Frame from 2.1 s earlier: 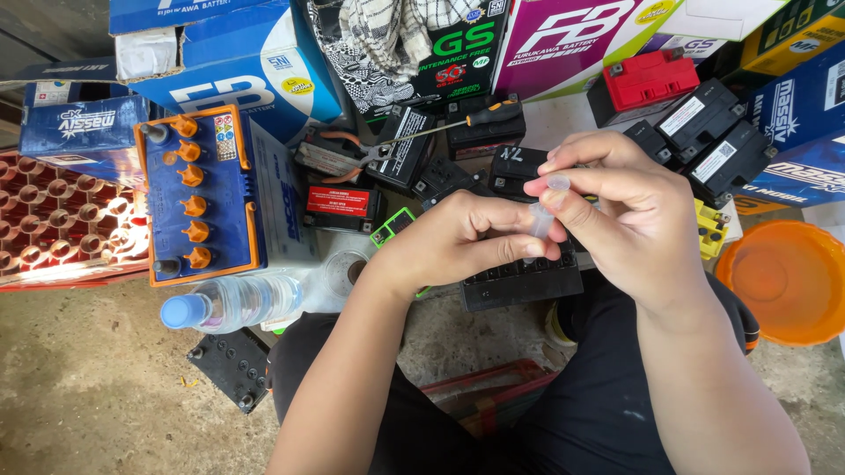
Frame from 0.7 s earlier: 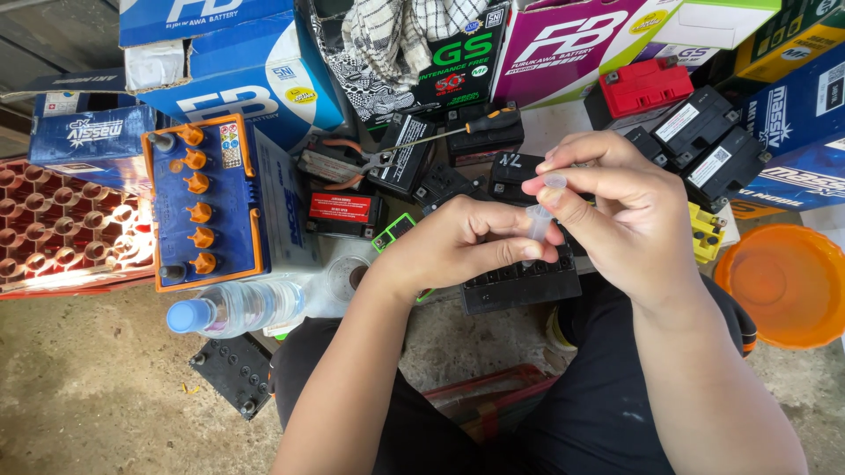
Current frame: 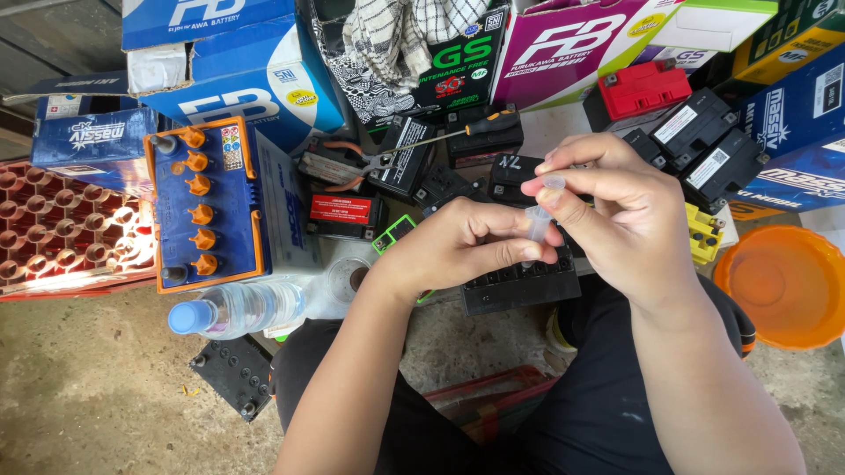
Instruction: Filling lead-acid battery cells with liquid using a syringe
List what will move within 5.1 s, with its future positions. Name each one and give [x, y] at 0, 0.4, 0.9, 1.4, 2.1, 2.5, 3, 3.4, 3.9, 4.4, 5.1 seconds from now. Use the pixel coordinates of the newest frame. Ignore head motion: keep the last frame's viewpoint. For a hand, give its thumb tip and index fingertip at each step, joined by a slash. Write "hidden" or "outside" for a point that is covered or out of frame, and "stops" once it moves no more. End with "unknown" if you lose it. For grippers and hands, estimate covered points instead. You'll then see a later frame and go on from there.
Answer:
right hand: [542, 190]/[532, 176] [544, 183]/[536, 170] [549, 181]/[538, 167] [548, 177]/[540, 163] [550, 172]/[541, 158] [552, 169]/[541, 155] [553, 167]/[542, 154] [552, 167]/[541, 153] [554, 156]/[544, 143] [551, 148]/[539, 132] [563, 152]/[555, 135]

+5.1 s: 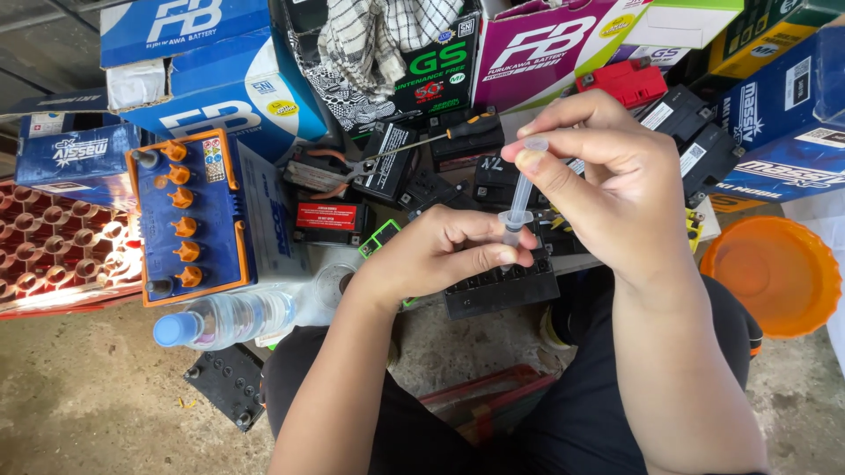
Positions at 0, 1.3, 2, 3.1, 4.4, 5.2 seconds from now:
clear plastic syringe: [516, 216] [511, 215] [511, 227] [563, 260] [347, 385] [354, 375]
left hand: [510, 259]/[534, 243] [504, 265]/[530, 242] [505, 271]/[531, 248] [446, 300]/[455, 272] [322, 379]/[346, 349] [328, 357]/[356, 342]
right hand: [522, 155]/[515, 139] [514, 149]/[508, 138] [514, 191]/[504, 170] [602, 235]/[603, 217] [377, 451]/[368, 405] [380, 450]/[355, 375]

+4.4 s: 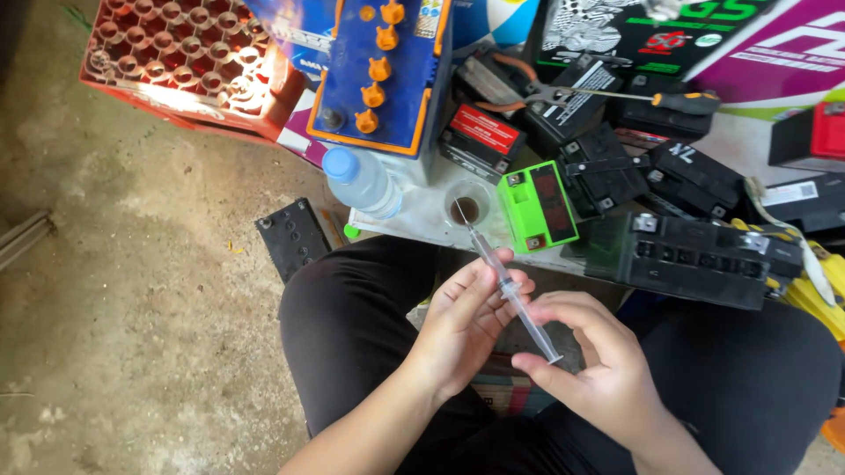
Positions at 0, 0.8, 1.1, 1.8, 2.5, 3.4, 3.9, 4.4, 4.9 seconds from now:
clear plastic syringe: [510, 289] [492, 285] [492, 284] [492, 277] [495, 275] [495, 273] [488, 268] [486, 266] [478, 262]
left hand: [490, 272]/[511, 256] [476, 257]/[500, 256] [481, 257]/[497, 262] [479, 255]/[507, 261] [482, 256]/[510, 265] [483, 257]/[509, 264] [477, 254]/[499, 260] [475, 252]/[499, 259] [464, 249]/[490, 257]
right hand: [519, 363]/[531, 317] [497, 364]/[491, 286] [493, 367]/[490, 276] [488, 349]/[494, 273] [487, 337]/[494, 281] [485, 331]/[498, 286] [471, 320]/[484, 276] [468, 312]/[481, 273] [472, 308]/[477, 267]

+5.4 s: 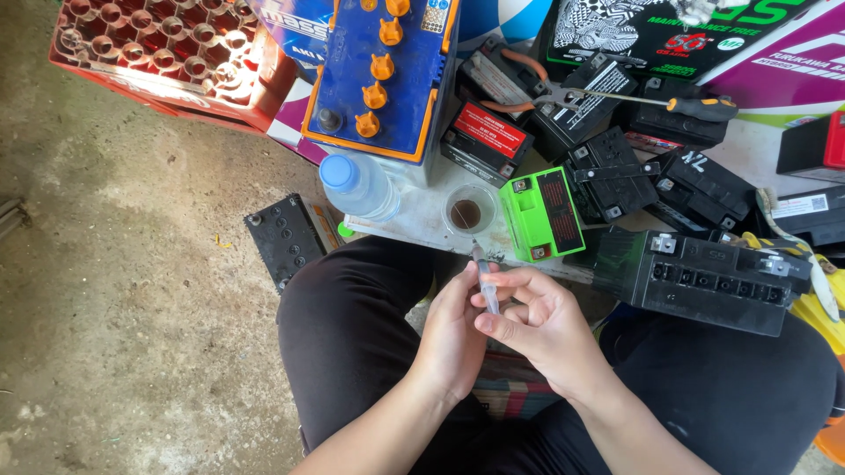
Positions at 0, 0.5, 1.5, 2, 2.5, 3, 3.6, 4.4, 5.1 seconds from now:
clear plastic syringe: [485, 277] [486, 274] [491, 271] [494, 270] [495, 269] [517, 276] outside outside outside
left hand: [470, 264]/[498, 271] [473, 267]/[497, 273] [480, 263]/[501, 272] [483, 265]/[500, 275] [484, 264]/[509, 268] [505, 272]/[516, 292] [594, 341]/[580, 365] [823, 157]/[790, 195] [842, 165]/[805, 201]
right hand: [480, 322]/[484, 284] [482, 319]/[489, 283] [492, 304]/[497, 277] [489, 302]/[500, 279] [492, 300]/[501, 281] [515, 321]/[523, 296] outside outside outside

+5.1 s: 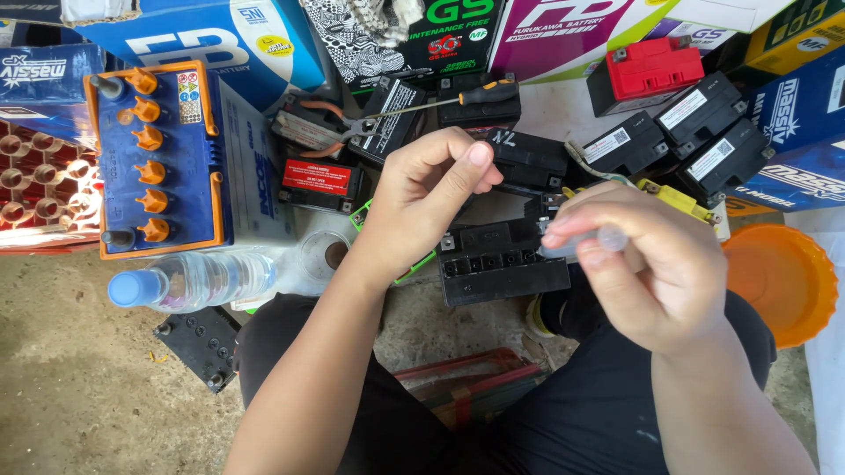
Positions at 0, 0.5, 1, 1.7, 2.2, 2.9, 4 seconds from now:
clear plastic syringe: [574, 244] [559, 251] [575, 248] [561, 254] [550, 246] [549, 239] [553, 225]
left hand: [485, 153]/[491, 187] [513, 190]/[526, 180] [515, 199]/[531, 182] [513, 186]/[538, 178] [518, 203]/[545, 185] [544, 265]/[569, 239] [548, 261]/[570, 237]
right hand: [584, 239]/[562, 225] [563, 248]/[539, 236] [585, 247]/[550, 245] [566, 256]/[534, 251] [553, 237]/[530, 235] [548, 232]/[543, 225] [542, 218]/[563, 197]

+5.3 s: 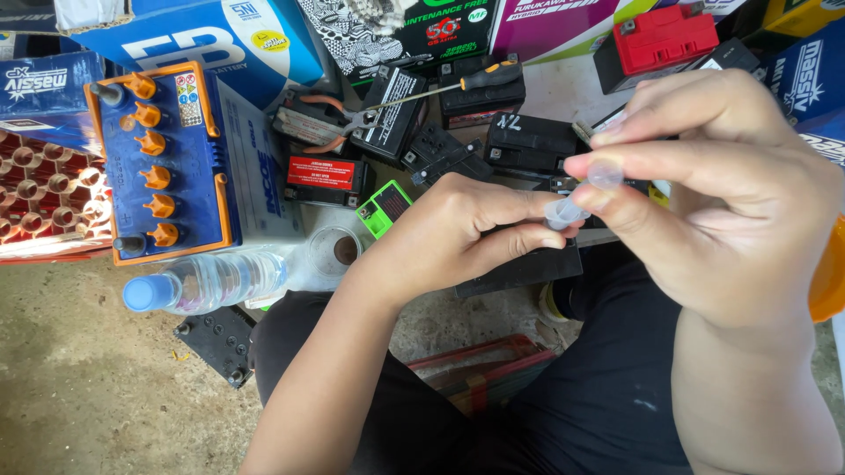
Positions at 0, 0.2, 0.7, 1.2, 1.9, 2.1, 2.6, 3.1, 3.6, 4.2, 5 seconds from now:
clear plastic syringe: [570, 208] [586, 205] [590, 213] [579, 196] [569, 202] [566, 210] [568, 208] [566, 207] [574, 203] [574, 198] [580, 195]
left hand: [555, 247]/[579, 217] [561, 246]/[594, 211] [562, 252]/[592, 217] [564, 236]/[594, 190] [565, 231]/[594, 191] [563, 241]/[591, 211] [561, 238]/[591, 202] [566, 240]/[593, 204] [562, 235]/[587, 205] [563, 234]/[592, 194] [561, 234]/[592, 192]
right hand: [577, 176]/[592, 146] [609, 184]/[617, 154] [613, 194]/[627, 167] [595, 170]/[673, 76] [591, 174]/[592, 168] [591, 185]/[589, 183] [591, 212]/[586, 190] [579, 191]/[583, 187] [590, 194]/[629, 161] [594, 176]/[639, 144] [599, 165]/[662, 136]

